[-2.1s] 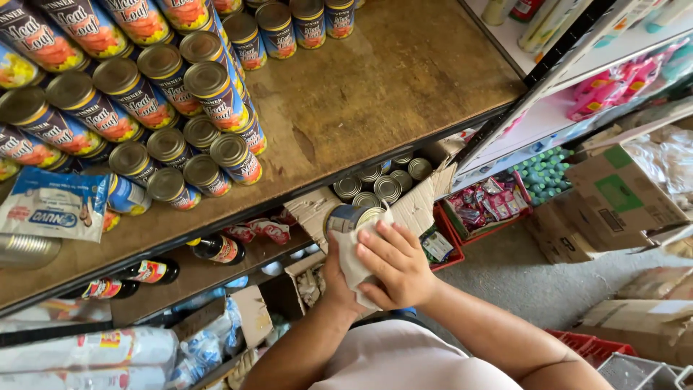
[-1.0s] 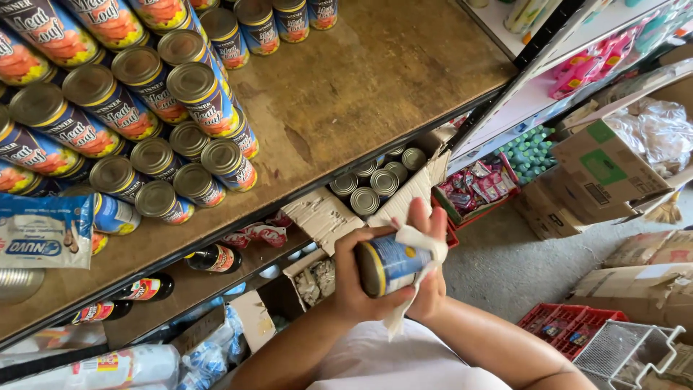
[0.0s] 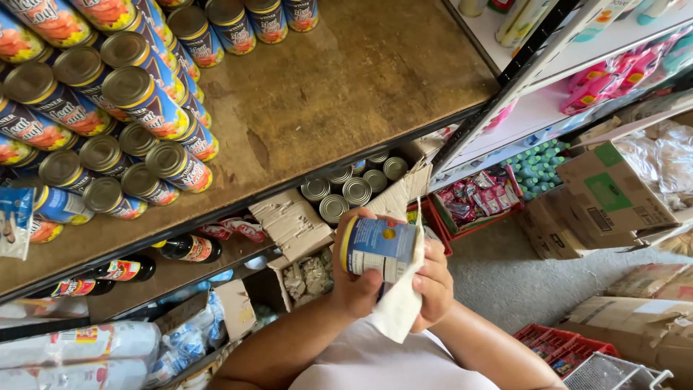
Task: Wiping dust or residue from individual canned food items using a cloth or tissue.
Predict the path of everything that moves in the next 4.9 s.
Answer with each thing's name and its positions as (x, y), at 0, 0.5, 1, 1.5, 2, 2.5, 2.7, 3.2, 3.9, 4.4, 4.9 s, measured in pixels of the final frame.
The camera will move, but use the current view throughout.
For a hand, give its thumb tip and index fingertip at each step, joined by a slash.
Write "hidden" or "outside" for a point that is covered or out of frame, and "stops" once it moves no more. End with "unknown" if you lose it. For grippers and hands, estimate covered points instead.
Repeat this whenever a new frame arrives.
blue-labeled meat loaf can: (379, 249) (441, 223) (457, 220) (421, 194) (422, 218) (360, 245) (346, 250) (310, 268) (321, 305) (374, 293) (434, 275)
white wiping cloth: (403, 290) (438, 202) (453, 205) (499, 200) (501, 193) (424, 203) (385, 225) (317, 249) (314, 275) (381, 273) (443, 266)
left hand: (379, 275)/(371, 216) (456, 246)/(432, 197) (466, 246)/(458, 196) (434, 216)/(404, 177) (442, 244)/(431, 192) (336, 236)/(355, 213) (330, 242)/(340, 220) (297, 264)/(328, 235) (297, 274)/(339, 254) (339, 255)/(392, 220) (428, 195)/(460, 211)
right hand: (404, 305)/(412, 279) (448, 244)/(427, 239) (471, 225)/(445, 211) (500, 242)/(487, 186) (510, 241)/(496, 178) (425, 251)/(437, 206) (385, 244)/(376, 231) (314, 279)/(325, 265) (318, 314)/(330, 282) (382, 306)/(370, 265) (451, 294)/(443, 264)

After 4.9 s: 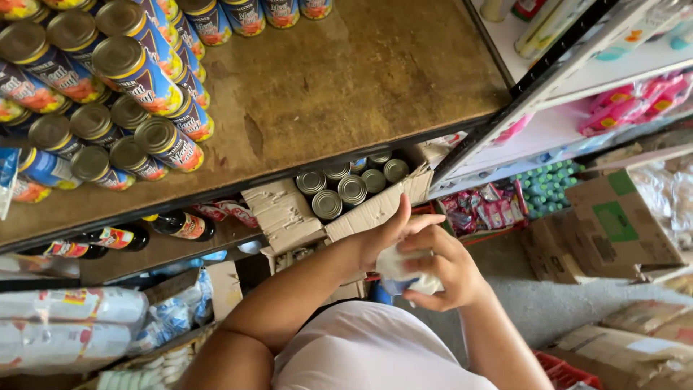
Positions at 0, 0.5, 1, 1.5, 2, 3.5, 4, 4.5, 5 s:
blue-labeled meat loaf can: (398, 276) (500, 198) (546, 196) (542, 204) (535, 192) hidden hidden hidden hidden
white wiping cloth: (405, 268) (468, 191) (476, 191) (514, 184) (525, 185) (552, 208) (566, 220) (548, 226) (541, 226)
left hand: (402, 195)/(438, 217) (447, 183)/(454, 162) (435, 208)/(480, 163) (463, 165)/(484, 169) (471, 155)/(502, 166) unknown
right hand: (408, 297)/(405, 266) (477, 200)/(459, 181) (456, 195)/(484, 202) (550, 175)/(509, 157) (563, 187)/(533, 150) (585, 216)/(564, 207) (598, 216)/(575, 230) (577, 230)/(556, 211) (572, 228)/(550, 208)

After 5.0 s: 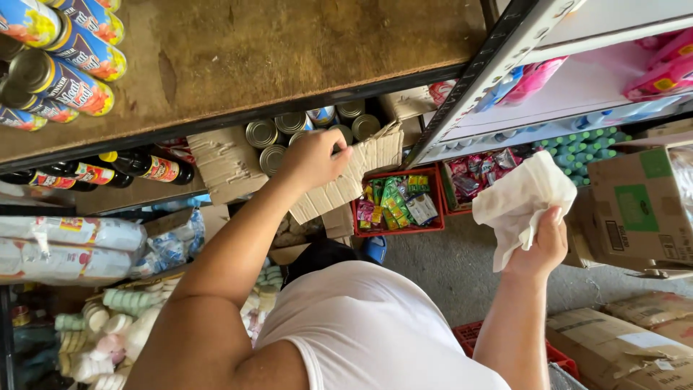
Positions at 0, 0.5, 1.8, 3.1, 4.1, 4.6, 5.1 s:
white wiping cloth: (523, 203) (532, 208) (219, 186) (201, 194) (298, 178) (337, 171) (348, 175)
blue-labeled meat loaf can: (321, 116) hidden hidden (195, 216) hidden hidden (332, 153)
left hand: (346, 152)/(341, 152) (342, 99)/(326, 93) (271, 171)/(286, 164) (204, 205)/(240, 179) unknown
right hand: (557, 210)/(540, 182) (568, 217)/(546, 195) (219, 215)/(240, 160) (205, 210)/(217, 168) (300, 204)/(316, 162) (341, 194)/(349, 159) (354, 192)/(352, 166)

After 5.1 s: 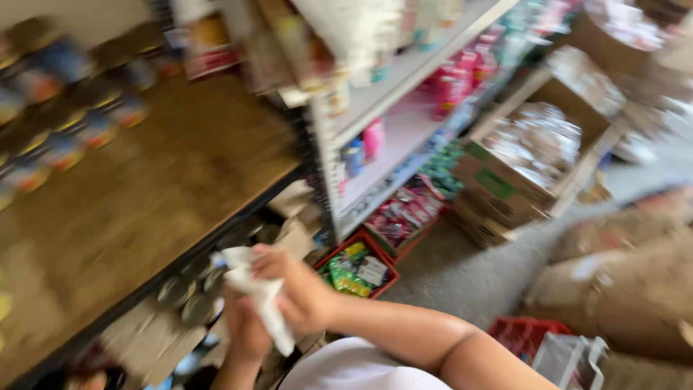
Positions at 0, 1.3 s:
white wiping cloth: (258, 290) (262, 327)
blue-labeled meat loaf can: (240, 280) (265, 349)
left hand: (248, 305)/(263, 269) (251, 331)/(273, 303)
right hand: (270, 300)/(258, 281) (266, 333)/(263, 319)

